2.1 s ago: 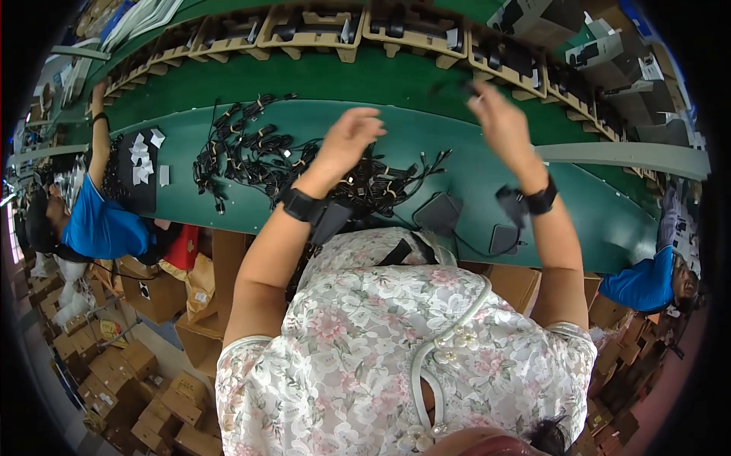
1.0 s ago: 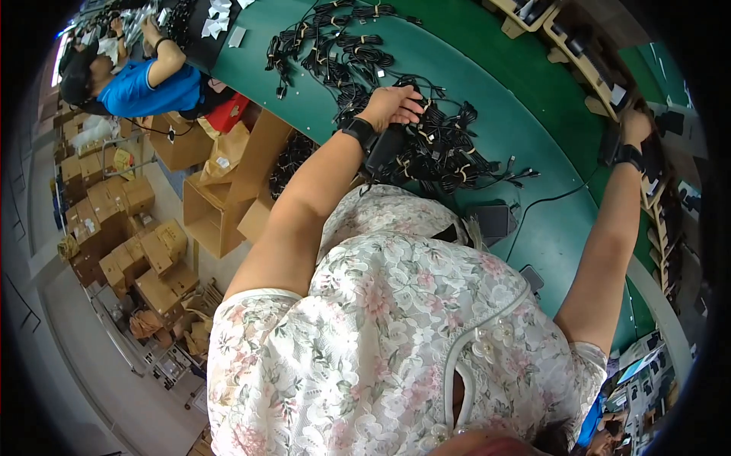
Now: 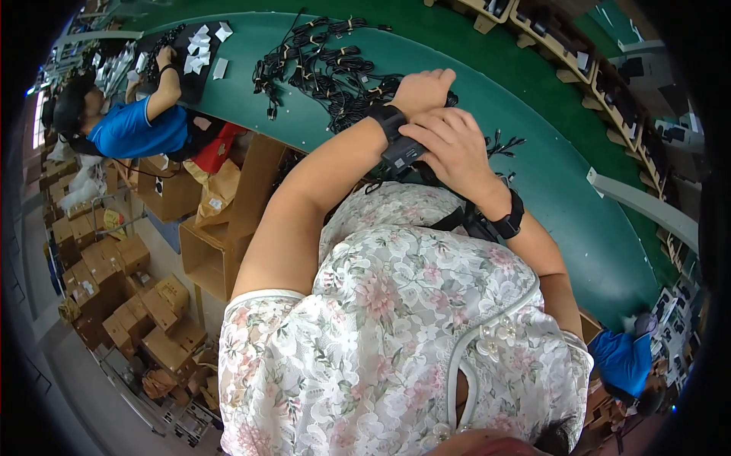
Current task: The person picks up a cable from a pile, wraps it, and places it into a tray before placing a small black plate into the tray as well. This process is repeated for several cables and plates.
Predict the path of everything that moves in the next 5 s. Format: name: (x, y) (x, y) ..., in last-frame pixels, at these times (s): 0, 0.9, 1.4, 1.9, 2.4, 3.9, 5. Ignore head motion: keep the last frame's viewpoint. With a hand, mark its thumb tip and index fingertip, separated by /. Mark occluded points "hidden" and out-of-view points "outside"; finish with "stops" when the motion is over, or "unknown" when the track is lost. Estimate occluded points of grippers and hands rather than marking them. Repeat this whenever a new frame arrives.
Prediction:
coiled black cable: hidden hidden (467, 137) (495, 99) (509, 139) hidden hidden
small black square plate: (497, 201) (497, 201) (497, 201) (497, 201) (497, 201) (497, 201) (506, 170)
left hand: (448, 89)/(442, 76) (415, 95)/(415, 95) (460, 90)/(468, 94) (484, 102)/(494, 120) (486, 125)/(485, 134) (442, 122)/(448, 130) (424, 100)/(429, 107)
right hand: (428, 153)/(408, 131) (452, 167)/(452, 144) (476, 137)/(477, 120) (500, 103)/(497, 88) (521, 144)/(522, 122) (585, 48)/(592, 47) (496, 181)/(505, 159)

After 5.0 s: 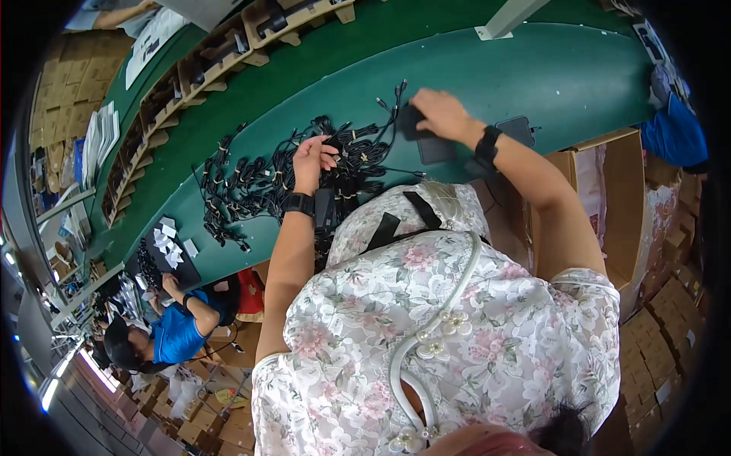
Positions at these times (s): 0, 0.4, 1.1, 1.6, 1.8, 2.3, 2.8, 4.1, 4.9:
small black square plate: (413, 120) (412, 65) (328, 71) (344, 82) (352, 85) (394, 62) outside hidden hidden
small black square plate: (436, 148) (436, 148) (436, 148) (436, 148) (436, 148) (436, 148) (436, 148) (430, 136) (338, 68)
left hand: (317, 139)/(327, 138) (357, 129)/(361, 125) (425, 128)/(423, 135) (330, 78)/(326, 71) (336, 81)/(342, 77) (362, 83)/(379, 94) (314, 158)/(325, 161) (316, 162)/(324, 163) (423, 132)/(420, 126)
right hand: (428, 130)/(413, 108) (412, 54)/(423, 49) (341, 70)/(346, 61) (364, 54)/(361, 52) (379, 59)/(373, 55) (423, 50)/(419, 40) outside (446, 135)/(426, 118) (344, 51)/(350, 43)

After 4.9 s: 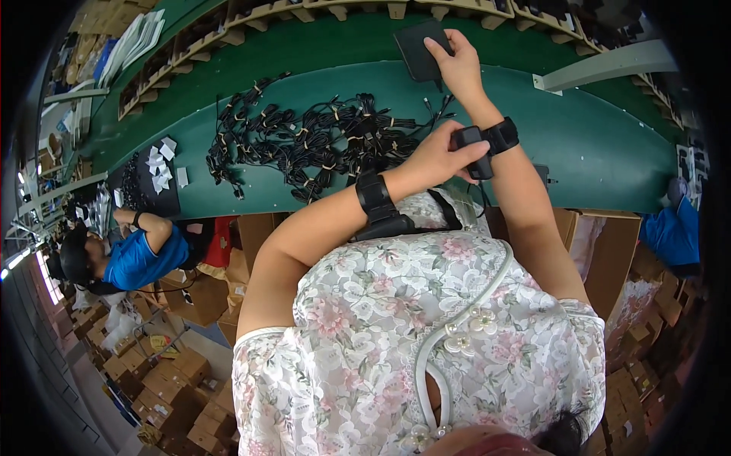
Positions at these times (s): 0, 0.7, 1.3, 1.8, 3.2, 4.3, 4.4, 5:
small black square plate: (424, 50) (418, 71) (479, 34) outside hidden hidden hidden hidden
coiled black cable: hidden hidden hidden hidden (389, 130) (426, 99) (454, 60) outside
left hand: (480, 146)/(474, 142) (403, 85)/(411, 85) (416, 101)/(416, 96) (352, 150)/(355, 147) (353, 140)/(354, 135) (418, 107)/(423, 107) (408, 111)/(410, 106) (369, 143)/(369, 139)
right hand: (427, 42)/(434, 38) (445, 57)/(432, 62) (497, 35)/(499, 45) outside (393, 135)/(398, 120) (439, 102)/(429, 83) (464, 66)/(458, 47) outside

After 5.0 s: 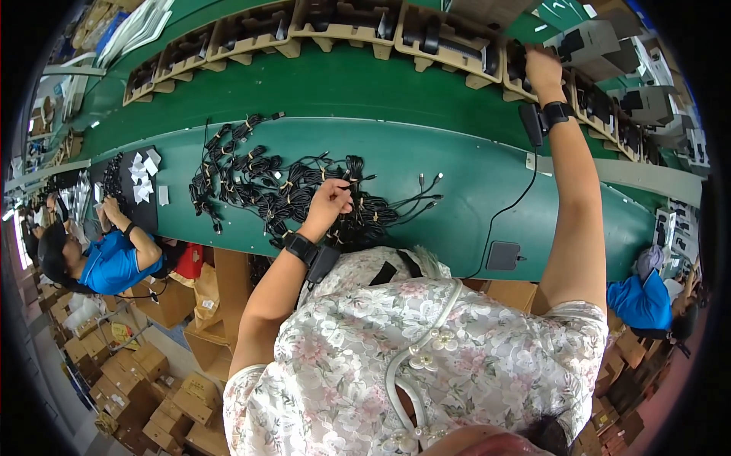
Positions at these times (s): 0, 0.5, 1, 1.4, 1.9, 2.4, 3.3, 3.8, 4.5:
small black square plate: (503, 255) (503, 255) (503, 255) (503, 255) (489, 241) (492, 219) (522, 59) hidden hidden
right hand: (530, 53)/(528, 45) (521, 59)/(525, 58) (523, 71)/(523, 64) (530, 77)/(526, 62) (496, 247)/(502, 211) (493, 224)/(500, 212) (534, 55)/(541, 53) (342, 142)/(340, 134) (326, 152)/(330, 145)

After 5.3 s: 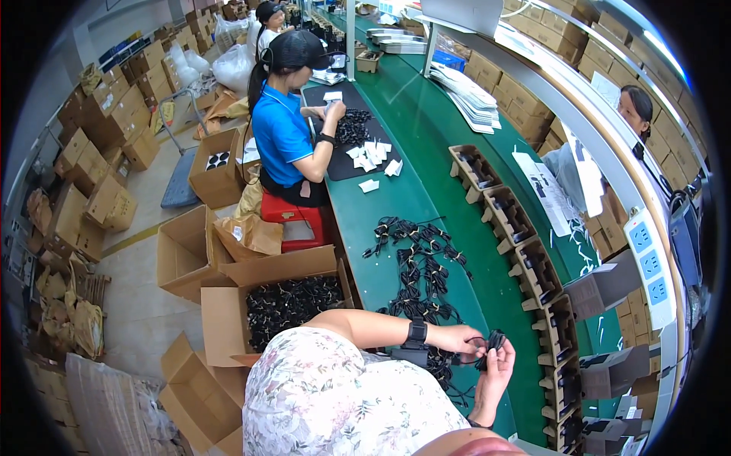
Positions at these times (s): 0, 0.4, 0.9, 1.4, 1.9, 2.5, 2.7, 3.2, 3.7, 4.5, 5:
coiled black cable: (491, 344) (476, 351) (448, 387) (552, 378) (571, 387) hidden hidden hidden hidden hidden hidden
brown pulp tray with parts: (557, 331) (557, 331) (557, 331) (557, 331) (557, 331) (557, 331) (557, 331) (557, 331) (567, 351) (553, 367) (554, 372)
brown pulp tray with parts: (536, 274) (536, 274) (536, 274) (536, 274) (536, 274) (536, 274) (536, 274) (536, 274) (555, 300) (528, 315) (521, 325)
brown pulp tray with parts: (507, 217) (507, 217) (507, 217) (507, 217) (507, 217) (507, 217) (507, 217) (507, 217) (507, 217) (507, 217) (526, 247)
left hand: (481, 345)/(488, 337) (480, 356)/(476, 370) (441, 392)/(430, 392) (440, 345)/(441, 335) (420, 336)/(434, 316) (420, 338)/(434, 317) unknown
right hand: (493, 349)/(499, 341) (481, 355)/(501, 340) (449, 398)/(457, 378) (548, 382)/(550, 382) (578, 379)/(577, 385) (570, 378)/(578, 375) (569, 380)/(575, 382) (563, 381)/(565, 381) (550, 380)/(561, 367) (543, 398)/(552, 383) (499, 378)/(512, 368)

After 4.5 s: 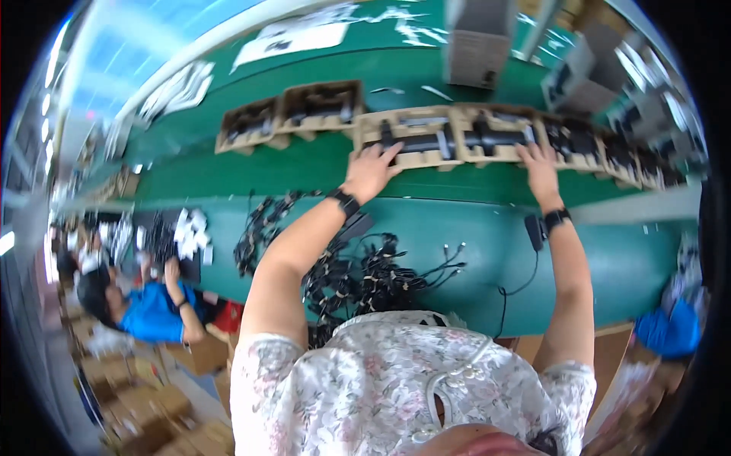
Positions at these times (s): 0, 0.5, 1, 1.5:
brown pulp tray with parts: (409, 138) (421, 146) stops
brown pulp tray with parts: (320, 108) (322, 116) (326, 129) (328, 132)
left hand: (384, 167)/(392, 144) (317, 138)/(322, 126) (292, 161)/(286, 132) (278, 161)/(287, 138)
right hand: (532, 164)/(520, 144) (464, 223)/(460, 203) (447, 238)/(445, 224) (458, 252)/(456, 243)

